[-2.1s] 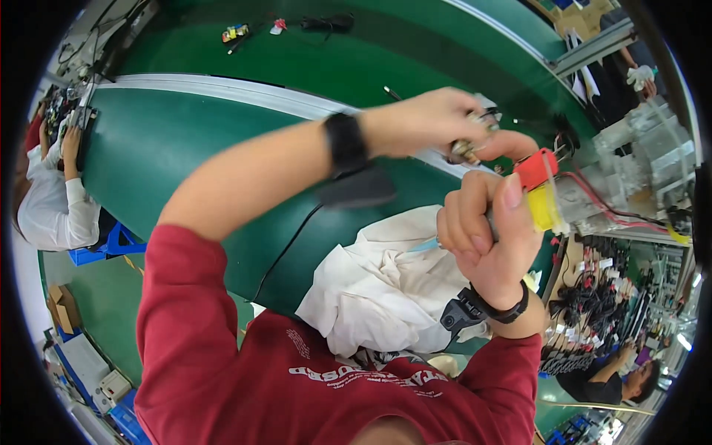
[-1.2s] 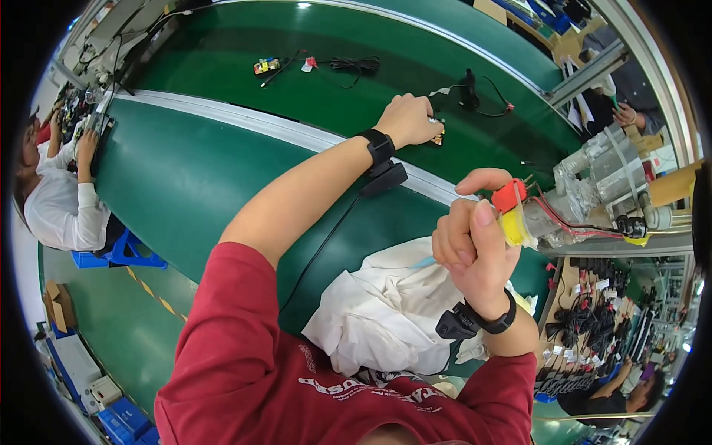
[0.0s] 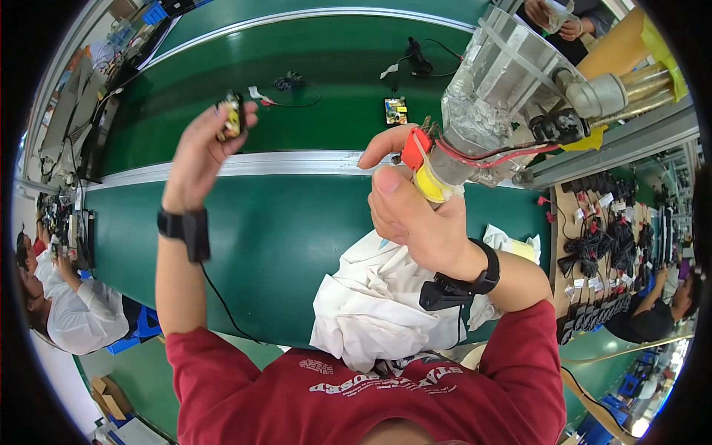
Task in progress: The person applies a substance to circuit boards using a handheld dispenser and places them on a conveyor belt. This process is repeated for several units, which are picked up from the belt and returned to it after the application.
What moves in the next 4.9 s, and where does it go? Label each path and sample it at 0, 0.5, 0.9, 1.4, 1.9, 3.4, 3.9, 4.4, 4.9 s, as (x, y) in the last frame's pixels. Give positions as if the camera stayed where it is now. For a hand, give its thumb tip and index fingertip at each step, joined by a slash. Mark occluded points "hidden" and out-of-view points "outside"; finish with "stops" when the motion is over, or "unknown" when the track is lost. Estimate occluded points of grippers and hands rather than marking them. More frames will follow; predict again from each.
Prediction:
glue dispenser with blue nozzle and red switch: (448, 167) (482, 129) (435, 161) (407, 168) (403, 169) (383, 216) (385, 221) (390, 209) (432, 177)
circuit board in black case with cable: (230, 117) (358, 255) (373, 267) (373, 266) (365, 263) (343, 255) (343, 258) (341, 256) (304, 238)
left hand: (225, 107)/(245, 107) (368, 252)/(379, 233) (383, 272)/(394, 245) (382, 273)/(393, 246) (380, 266)/(390, 243) (374, 249)/(379, 235) (377, 251)/(379, 241) (376, 249)/(379, 239) (354, 225)/(362, 210)
right hand: (377, 170)/(368, 161) (415, 108)/(382, 116) (400, 138)/(380, 156) (392, 150)/(381, 173) (400, 145)/(364, 152) (382, 205)/(366, 199) (373, 212)/(375, 211) (393, 201)/(355, 172) (393, 159)/(366, 164)

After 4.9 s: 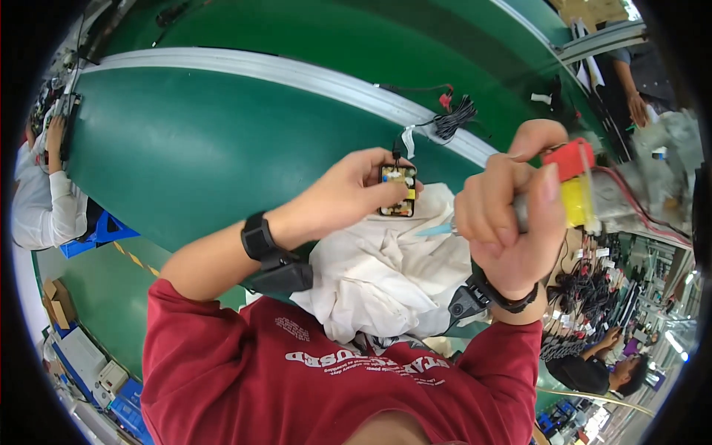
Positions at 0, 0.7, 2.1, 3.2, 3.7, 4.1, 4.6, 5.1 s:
glue dispenser with blue nozzle and red switch: (590, 200) (557, 185) (570, 153) (556, 128) (557, 117) (561, 126) (563, 122) (529, 104)
circuit board in black case with cable: (397, 190) (487, 14) (426, 53) stops
circuit board in black case with cable: (169, 17) (169, 17) (169, 17) (169, 17) (169, 17) (169, 17) (169, 17) (191, 12)
left hand: (409, 186)/(416, 172) (478, 16)/(476, 14) (386, 67)/(384, 70) (379, 65)/(375, 67) (376, 62)/(372, 65) (375, 64)/(371, 68) (353, 43)/(359, 41) (182, 24)/outside
right hand: (563, 162)/(516, 145) (493, 160)/(477, 149) (507, 119)/(484, 111) (491, 93)/(468, 93) (487, 81)/(463, 82) (495, 84)/(460, 85) (488, 82)/(457, 85) (435, 63)/(410, 75)

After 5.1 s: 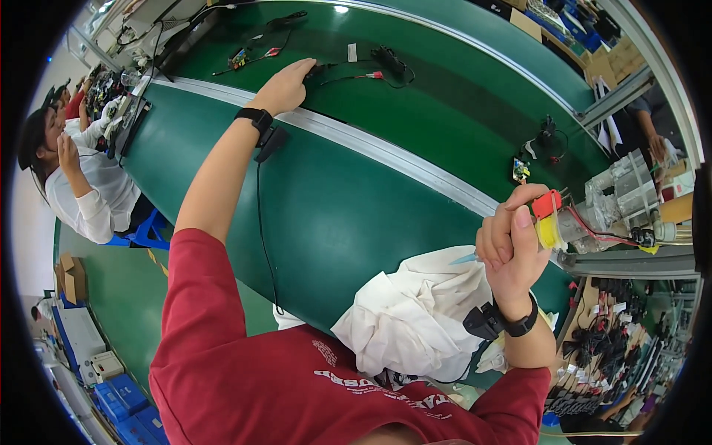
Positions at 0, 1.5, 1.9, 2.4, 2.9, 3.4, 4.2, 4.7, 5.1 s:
glue dispenser with blue nozzle and red switch: (563, 227) (555, 194) (539, 187) (548, 193) (546, 198) (547, 200) (539, 208) (545, 208) (555, 204)
circuit board in black case with cable: (313, 73) (445, 249) (441, 247) (448, 250) (449, 233) stops
left hand: (296, 78)/(313, 58) (453, 258)/(467, 242) (453, 258)/(468, 243) (458, 262)/(476, 243) (458, 240)/(476, 225) (458, 241)/(477, 226) (465, 250)/(482, 231) (468, 250)/(480, 234) (460, 240)/(473, 233)
right hand: (527, 204)/(512, 205) (536, 167)/(515, 174) (529, 167)/(511, 179) (547, 170)/(512, 147) (546, 180)/(525, 181) (545, 183)/(528, 191) (531, 196)/(516, 202) (543, 196)/(518, 191) (547, 190)/(518, 150)

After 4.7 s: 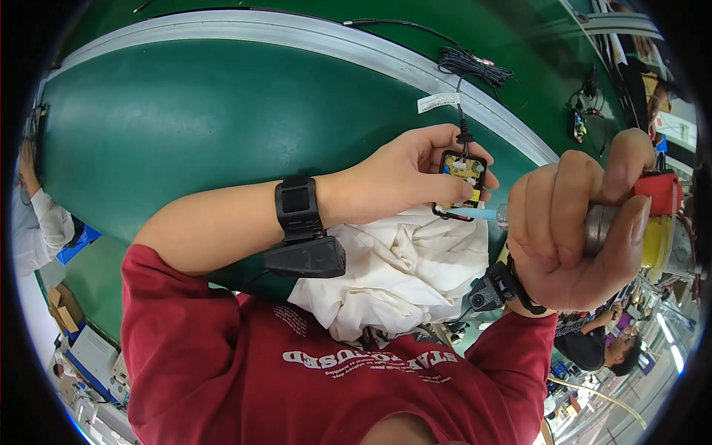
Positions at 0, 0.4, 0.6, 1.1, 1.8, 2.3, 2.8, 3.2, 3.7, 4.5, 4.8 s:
glue dispenser with blue nozzle and red switch: (656, 243) (658, 224) (636, 225) (619, 231) (610, 230) (618, 234) (630, 227) (656, 203) (665, 207) (623, 272) (613, 273)
circuit board in black case with cable: (459, 185) (449, 177) (449, 170) (664, 79) (479, 32) stops
circuit board in black case with cable: outside outside outside outside outside outside (309, 66) (348, 141) (352, 185) (386, 228) (390, 230)
left hand: (473, 192)/(487, 163) (458, 171)/(472, 156) (458, 161)/(468, 148) (613, 47)/(603, 31) outside outside (333, 58)/(348, 48) (368, 134)/(374, 117) (380, 184)/(388, 159) (404, 242)/(415, 212) (408, 245)/(418, 217)
right hand: (654, 209)/(618, 174) (652, 191)/(608, 81) (615, 184)/(566, 108) (584, 192)/(555, 139) (572, 189)/(543, 142) (575, 191)/(540, 136) (579, 165)/(544, 112) (607, 124)/(562, 76) (638, 137)/(587, 61) (616, 213)/(559, 193) (606, 213)/(556, 206)

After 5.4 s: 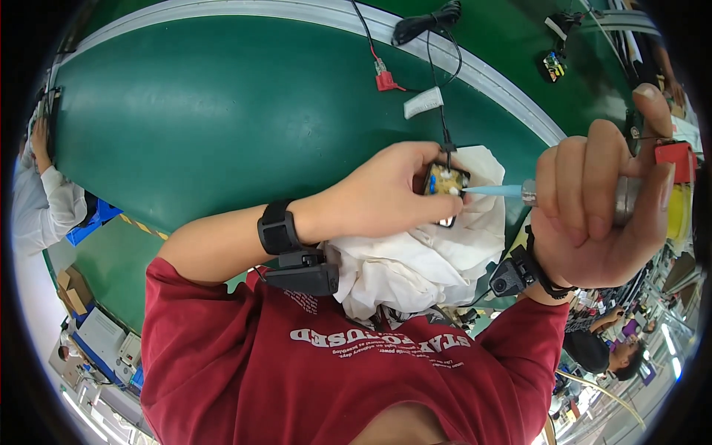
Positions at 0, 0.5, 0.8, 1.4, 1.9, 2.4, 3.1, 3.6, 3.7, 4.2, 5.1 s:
glue dispenser with blue nozzle and red switch: (676, 209) (673, 225) (669, 225) (663, 253) (650, 253) (654, 245) (644, 216) (629, 208) (628, 204) (629, 204) (644, 166)
circuit board in black case with cable: (446, 195) (442, 169) (442, 170) (448, 181) (445, 181) (442, 182) (503, 31) outside outside outside outside
left hand: (461, 208)/(468, 181) (459, 172)/(459, 156) (460, 171)/(461, 156) (466, 185)/(457, 163) (464, 187)/(453, 164) (459, 186)/(449, 166) (538, 47)/(519, 46) outside (473, 1)/outside outside (406, 29)/(404, 24)
right hand: (677, 184)/(628, 61) (666, 192)/(637, 168) (664, 190)/(632, 177) (664, 233)/(627, 166) (633, 232)/(593, 187) (653, 225)/(604, 96) (622, 181)/(581, 129) (598, 175)/(570, 139) (596, 172)/(569, 140) (593, 166)/(568, 136) (595, 108)/(548, 84)

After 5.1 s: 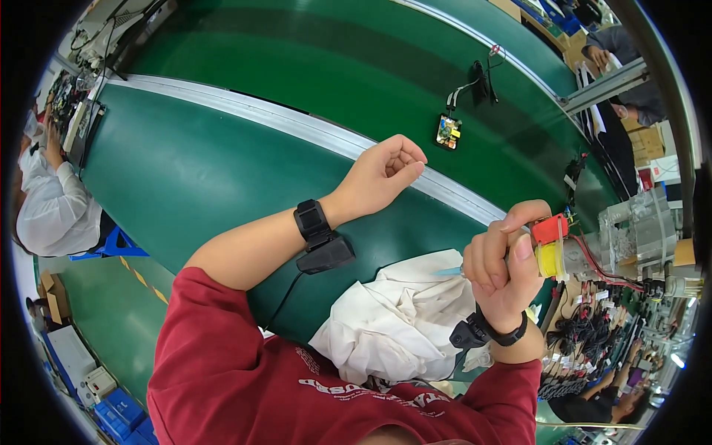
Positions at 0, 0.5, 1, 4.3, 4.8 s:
glue dispenser with blue nozzle and red switch: (565, 256) (554, 247) (541, 236) hidden hidden
left hand: (422, 168)/(421, 163) (409, 168)/(409, 162) (397, 162)/(397, 157) (326, 131)/(327, 126) (319, 127)/(320, 123)

